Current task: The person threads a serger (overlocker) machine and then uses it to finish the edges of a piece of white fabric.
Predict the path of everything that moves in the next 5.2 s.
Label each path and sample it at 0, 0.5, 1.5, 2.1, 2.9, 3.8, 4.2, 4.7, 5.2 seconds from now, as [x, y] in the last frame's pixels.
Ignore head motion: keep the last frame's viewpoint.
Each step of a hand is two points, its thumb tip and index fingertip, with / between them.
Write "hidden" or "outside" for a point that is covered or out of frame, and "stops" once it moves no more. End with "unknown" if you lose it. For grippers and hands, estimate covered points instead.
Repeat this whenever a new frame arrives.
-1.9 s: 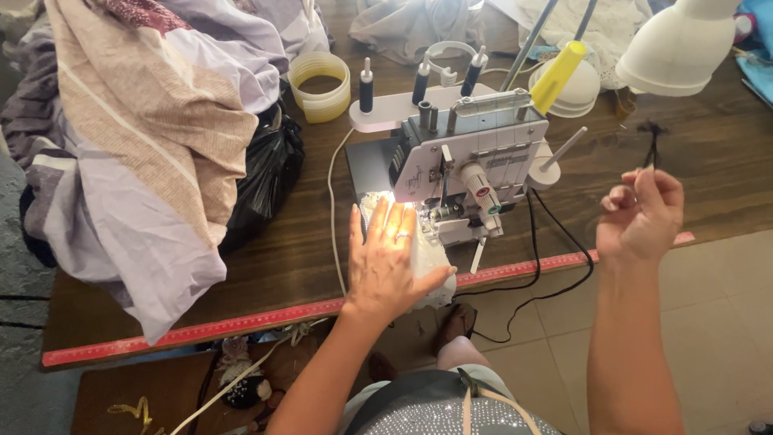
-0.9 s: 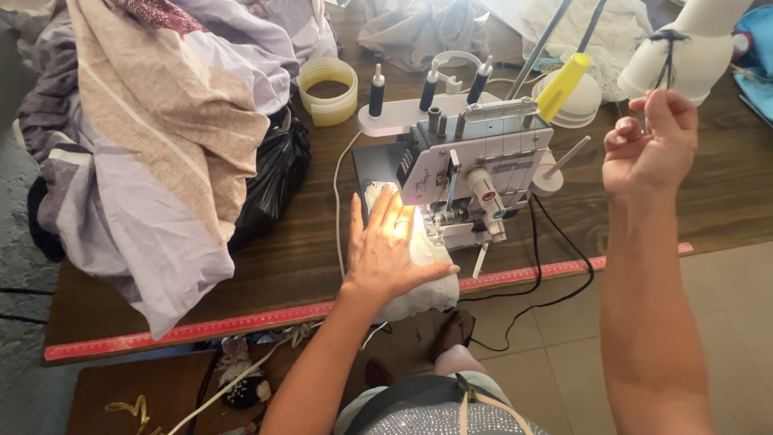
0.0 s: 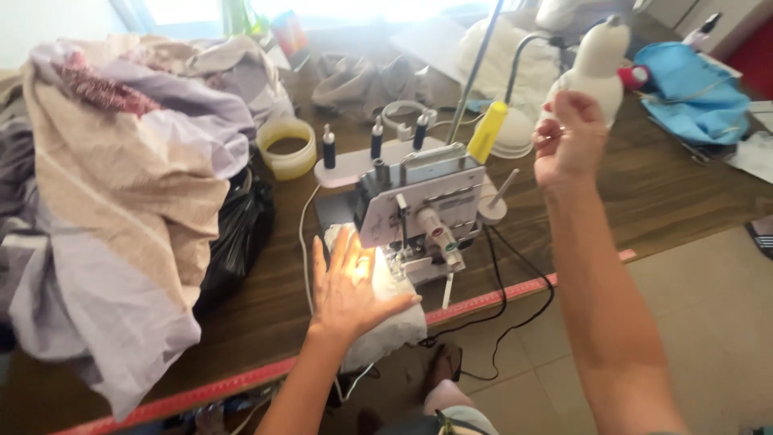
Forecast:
tangle of black thread: [562, 54] [561, 36] [558, 81] [571, 58] [587, 86] [563, 67] [573, 50] [567, 37] [573, 54]
left hand: [421, 301]/[372, 249] [428, 317]/[401, 284] [569, 98]/[569, 98] [558, 87]/[561, 83] [577, 75]/[573, 76] [574, 80]/[566, 77] [570, 41]/[554, 36] [560, 32]/[561, 36] [569, 36]/[564, 46]
right hand: [557, 91]/[569, 97] [559, 82]/[568, 87] [592, 73]/[593, 75] [597, 41]/[590, 44] [763, 48]/[755, 49] [575, 31]/[568, 33] [593, 36]/[583, 36] [644, 4]/[634, 4] [582, 43]/[584, 37]

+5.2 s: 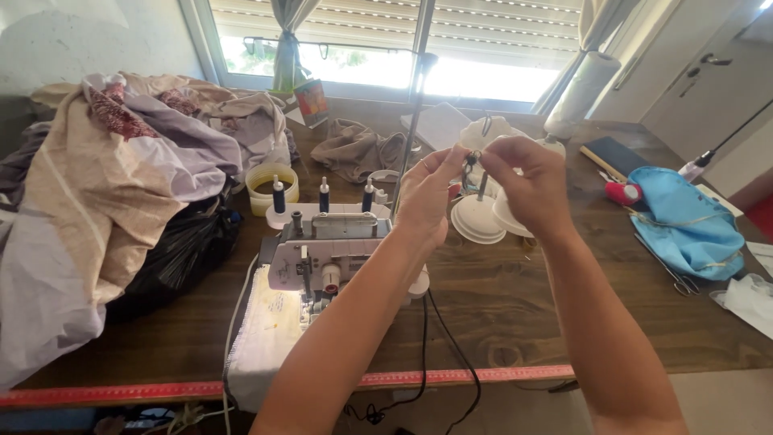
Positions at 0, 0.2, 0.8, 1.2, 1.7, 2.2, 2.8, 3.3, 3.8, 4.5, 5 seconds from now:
tangle of black thread: [471, 161] [467, 170] [468, 186] [461, 189] [473, 196] [471, 196] [468, 189] [465, 183] [469, 182] [478, 203] [484, 217]
left hand: [463, 146]/[465, 153] [460, 151]/[464, 157] [468, 198]/[468, 195] [464, 199]/[466, 199] [467, 149]/[469, 154] [466, 144]/[473, 148] [477, 132]/[481, 134] [479, 141]/[486, 144] [470, 135]/[478, 139] [466, 137]/[471, 130] [481, 146]/[487, 146]
right hand: [479, 154]/[484, 149] [512, 152]/[514, 153] [512, 227]/[508, 237] [455, 166]/[460, 172] [490, 189]/[487, 201] [487, 194]/[483, 202] [469, 165]/[475, 151] [473, 174]/[469, 173] [475, 172]/[471, 172] [493, 156]/[488, 157] [487, 215]/[489, 210]

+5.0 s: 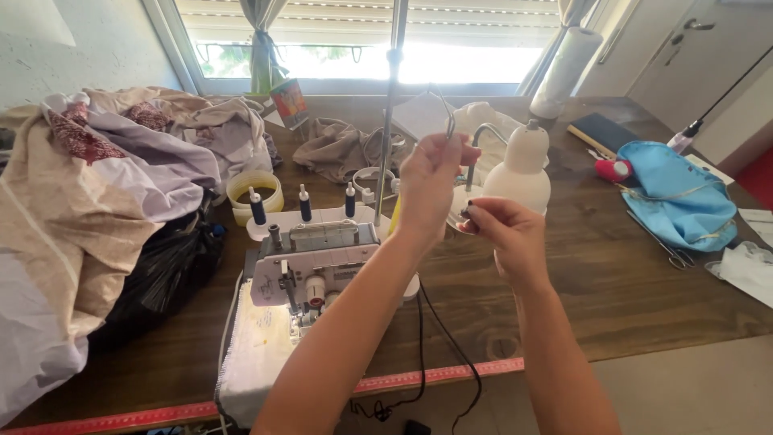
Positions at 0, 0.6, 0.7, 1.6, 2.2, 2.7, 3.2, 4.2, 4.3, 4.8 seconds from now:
tangle of black thread: [467, 211] [471, 231] [473, 231] [471, 245] [453, 238] [457, 231] [453, 202] hidden hidden [427, 103]
white fabric piece: [255, 348] [255, 348] [255, 348] [255, 348] [246, 340] [249, 334] [248, 330] [248, 328] [250, 327] [247, 340]
left hand: [457, 139]/[464, 138] [456, 174]/[464, 171] [465, 191]/[471, 187] [438, 308]/[453, 296] [272, 368]/[279, 353] [279, 374]/[281, 350] [271, 366]/[286, 345] [263, 381]/[287, 356] [270, 378]/[287, 356] [350, 293]/[360, 263]
right hand: [472, 209]/[474, 203] [478, 240]/[474, 242] [483, 241]/[480, 238] [465, 206]/[461, 210] [446, 200]/[438, 208] [445, 188]/[445, 203] [447, 171]/[442, 182] [451, 107]/[449, 110] [429, 116]/[424, 119] [427, 115]/[427, 115]

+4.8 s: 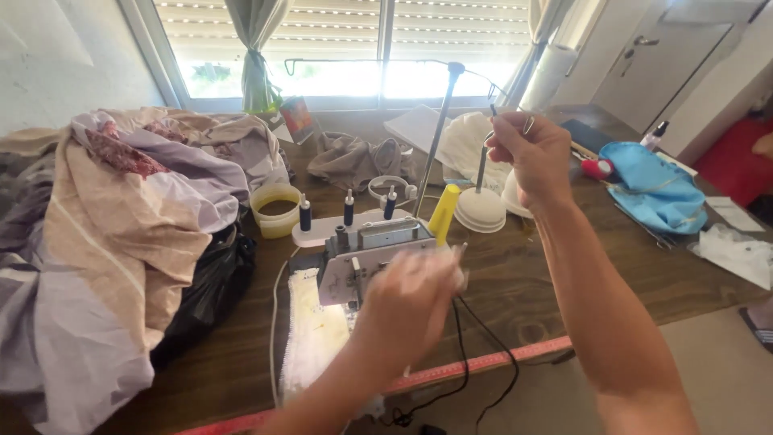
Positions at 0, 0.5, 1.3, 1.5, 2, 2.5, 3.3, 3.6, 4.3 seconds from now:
tangle of black thread: [493, 111] [499, 117] [498, 133] [491, 139] [522, 147] [511, 173] hidden hidden hidden
left hand: [454, 278]/[457, 252] [501, 117]/[493, 120] [497, 146]/[494, 143] [495, 151]/[493, 150] [515, 120]/[527, 133] [493, 121]/[503, 127] [491, 124]/[492, 130] [467, 100]/[466, 117] [475, 122]/[476, 127]
right hand: [493, 121]/[491, 121] [511, 130]/[516, 135] [489, 106]/[501, 129] [499, 132]/[495, 140] [525, 158]/[525, 164] [518, 188]/[522, 202] [493, 339]/[492, 337] [507, 370]/[492, 348] [527, 132]/[483, 163]

